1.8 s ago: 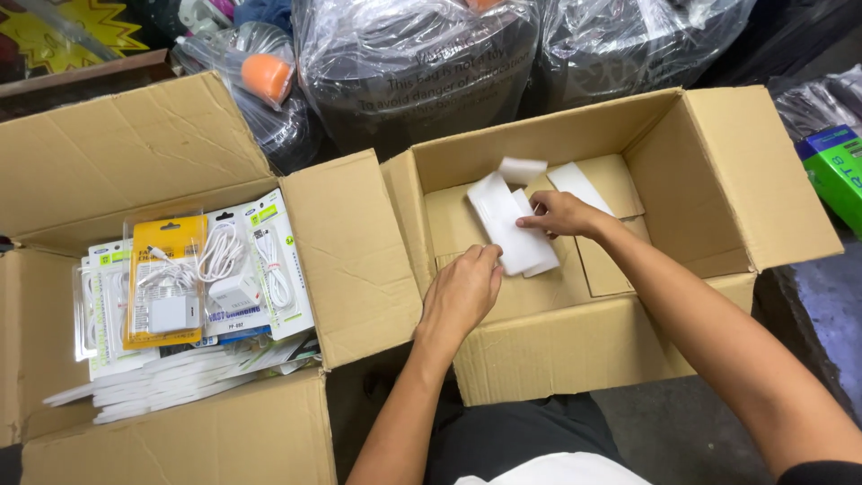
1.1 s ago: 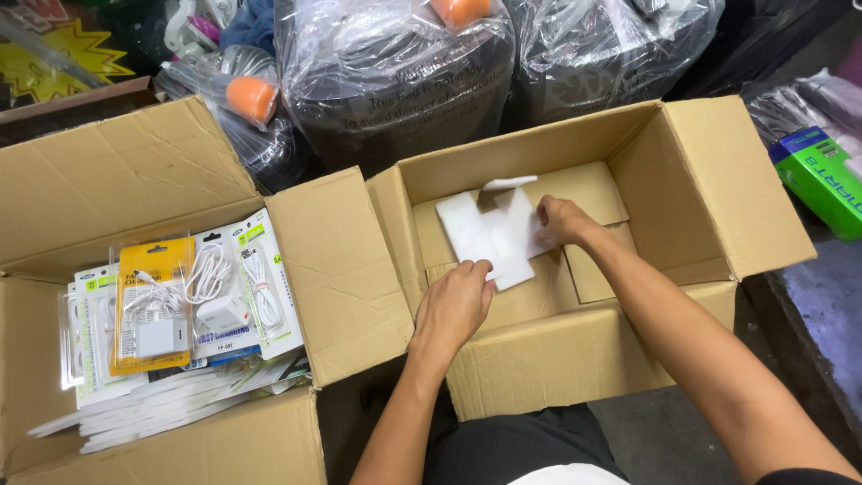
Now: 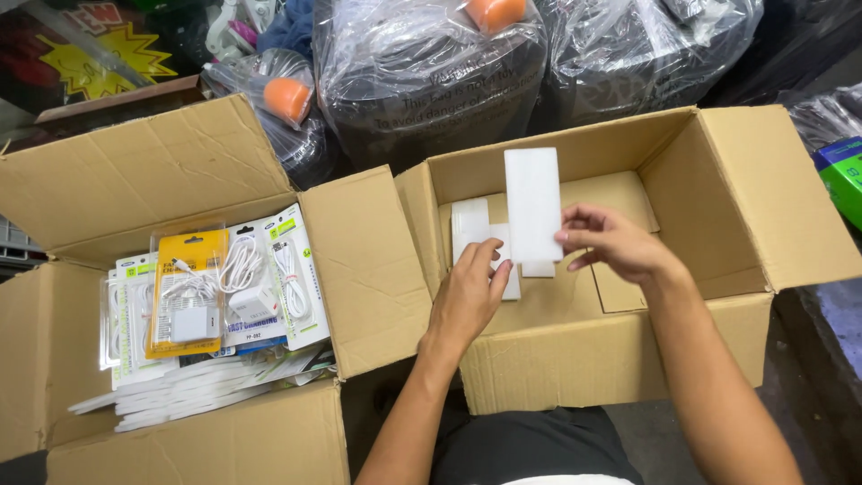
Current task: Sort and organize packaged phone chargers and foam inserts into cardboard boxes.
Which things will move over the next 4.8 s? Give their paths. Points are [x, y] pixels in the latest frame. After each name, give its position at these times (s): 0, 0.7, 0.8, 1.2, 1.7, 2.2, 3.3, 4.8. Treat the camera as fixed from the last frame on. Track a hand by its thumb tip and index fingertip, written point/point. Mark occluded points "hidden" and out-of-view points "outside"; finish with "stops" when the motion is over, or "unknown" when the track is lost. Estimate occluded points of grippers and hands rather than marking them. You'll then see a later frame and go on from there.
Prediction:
stack of white foam sheets: [533, 205] [483, 219] [481, 218] [480, 218] [477, 220] [490, 224] [465, 249] [161, 333]
narrow white foam strip: [539, 268] [539, 268] [525, 239] [540, 230] [566, 253] stops
left hand: [508, 264]/[499, 244] [478, 250]/[465, 233] [476, 248]/[463, 231] [478, 250]/[463, 234] [474, 250]/[457, 222] [465, 252]/[450, 225] [442, 290]/[417, 250] [125, 359]/[138, 329]
right hand: [562, 236]/[557, 231] [514, 235]/[524, 234] [509, 242]/[522, 240] [511, 269]/[516, 269] [523, 251]/[525, 247] [523, 255]/[520, 252] [482, 304]/[478, 265] [175, 371]/[183, 359]

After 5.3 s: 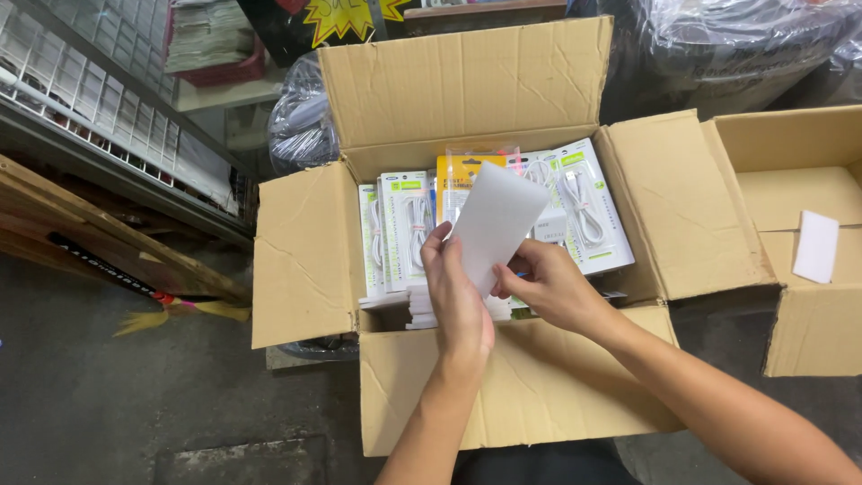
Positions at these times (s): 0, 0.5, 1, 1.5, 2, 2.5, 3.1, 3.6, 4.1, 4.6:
stack of white foam sheets: [493, 228] [444, 250] [378, 294] [378, 300] [396, 293] [372, 286] [367, 294] [392, 289] [395, 290] [405, 293]
left hand: [448, 242]/[449, 223] [436, 264]/[395, 187] [362, 301]/[360, 269] [346, 299]/[366, 281] [373, 292]/[382, 280] [342, 274]/[357, 259] [339, 287]/[363, 266] [372, 267]/[379, 264] [374, 305]/[379, 294] [389, 296]/[390, 288]
right hand: [497, 268]/[492, 266] [471, 275]/[463, 266] [398, 314]/[394, 296] [401, 325]/[398, 301] [409, 320]/[411, 306] [407, 310]/[403, 278] [410, 299]/[399, 283] [411, 299]/[415, 288] [405, 309]/[401, 285] [407, 303]/[399, 283]

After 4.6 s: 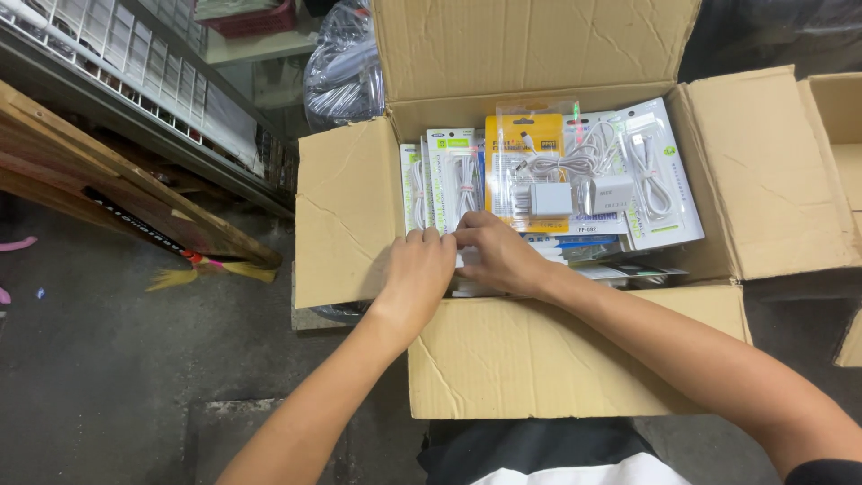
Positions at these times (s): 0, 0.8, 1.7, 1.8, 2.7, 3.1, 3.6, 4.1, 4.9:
stack of white foam sheets: [455, 259] [450, 265] [449, 259] [452, 261] [484, 263] [481, 265] stops
left hand: [437, 262]/[439, 253] [428, 265]/[435, 268] [435, 277]/[440, 238] [437, 275]/[440, 254] [474, 288]/[475, 236] [468, 281]/[457, 265] [492, 271]/[484, 249] [555, 251]/[553, 225] outside
right hand: [459, 270]/[451, 248] [458, 280]/[451, 259] [490, 286]/[475, 260] [507, 291]/[488, 259] [553, 282]/[534, 243] [562, 277]/[549, 240] [553, 277]/[540, 247] [577, 255]/[567, 224] outside

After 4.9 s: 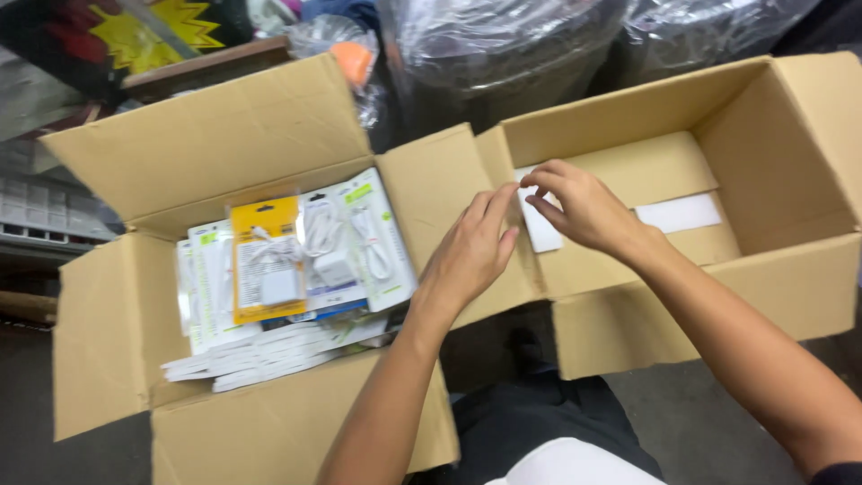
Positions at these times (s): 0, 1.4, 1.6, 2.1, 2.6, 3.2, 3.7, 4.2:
white foam sheet with ridged corner: [540, 220] [546, 203] [549, 203] [606, 177] [540, 232] [545, 259] [538, 259] [538, 231]
white foam sheet with barcode label: hidden hidden hidden [578, 207] [578, 207] [551, 220] [559, 223] [587, 220]
left hand: [515, 231]/[514, 185] [558, 225]/[559, 200] [563, 222]/[564, 200] [589, 221]/[566, 200] [539, 263]/[517, 247] [547, 291]/[522, 268] [544, 289]/[509, 263] [536, 263]/[508, 241]
right hand: [531, 201]/[526, 185] [545, 232]/[547, 233] [547, 242]/[550, 240] [637, 217]/[630, 217] [596, 244]/[585, 243] [543, 228]/[547, 233] [567, 235]/[565, 225] [592, 248]/[574, 233]

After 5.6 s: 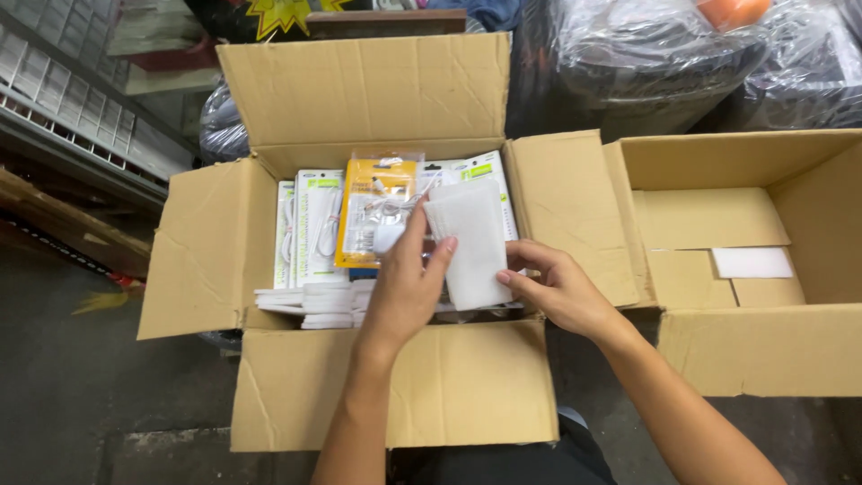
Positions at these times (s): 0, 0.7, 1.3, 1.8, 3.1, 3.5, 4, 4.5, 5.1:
white foam sheet with ridged corner: [470, 247] [342, 272] [204, 292] [216, 314] [269, 308] [276, 314] [280, 310] [283, 311] [300, 309]
white foam sheet with barcode label: [475, 240] [351, 268] [359, 249] [334, 228] [351, 243] stops
left hand: [452, 240]/[432, 192] [324, 259]/[307, 219] [188, 285]/[194, 251] [191, 303]/[210, 285] [238, 316]/[247, 308] [261, 314]/[275, 304] [269, 302]/[275, 302] [272, 301]/[282, 282] [297, 301]/[301, 277]
right hand: [502, 273]/[490, 256] [387, 260]/[388, 259] [372, 241]/[385, 236] [307, 290]/[295, 268] [298, 325]/[286, 283] [300, 316]/[294, 302] stops

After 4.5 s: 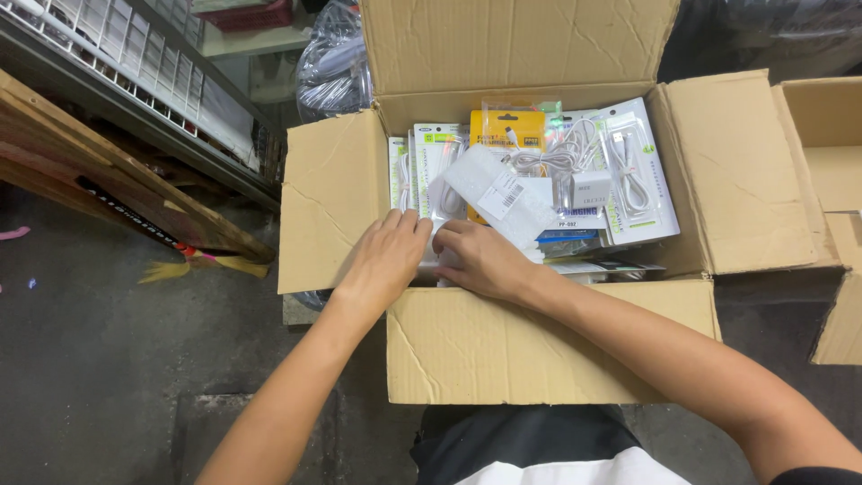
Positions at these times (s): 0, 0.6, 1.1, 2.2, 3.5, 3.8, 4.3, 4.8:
white foam sheet with ridged corner: [427, 264] [434, 264] [422, 261] [410, 259] [410, 259] hidden hidden hidden
white foam sheet with barcode label: [498, 195] [498, 195] [498, 195] [403, 163] [414, 216] [401, 241] [404, 253] [421, 263]
left hand: [406, 255]/[421, 234] [416, 259]/[423, 233] [413, 269]/[421, 245] [417, 233]/[409, 225] [410, 214]/[407, 187] [390, 240]/[392, 213] [393, 251]/[397, 230] [394, 266]/[405, 263]
right hand: [440, 274]/[441, 254] [444, 274]/[439, 253] [445, 275]/[440, 253] [438, 203]/[422, 142] [437, 248]/[440, 217] [435, 281]/[428, 243] [439, 267]/[431, 236] [449, 273]/[436, 241]

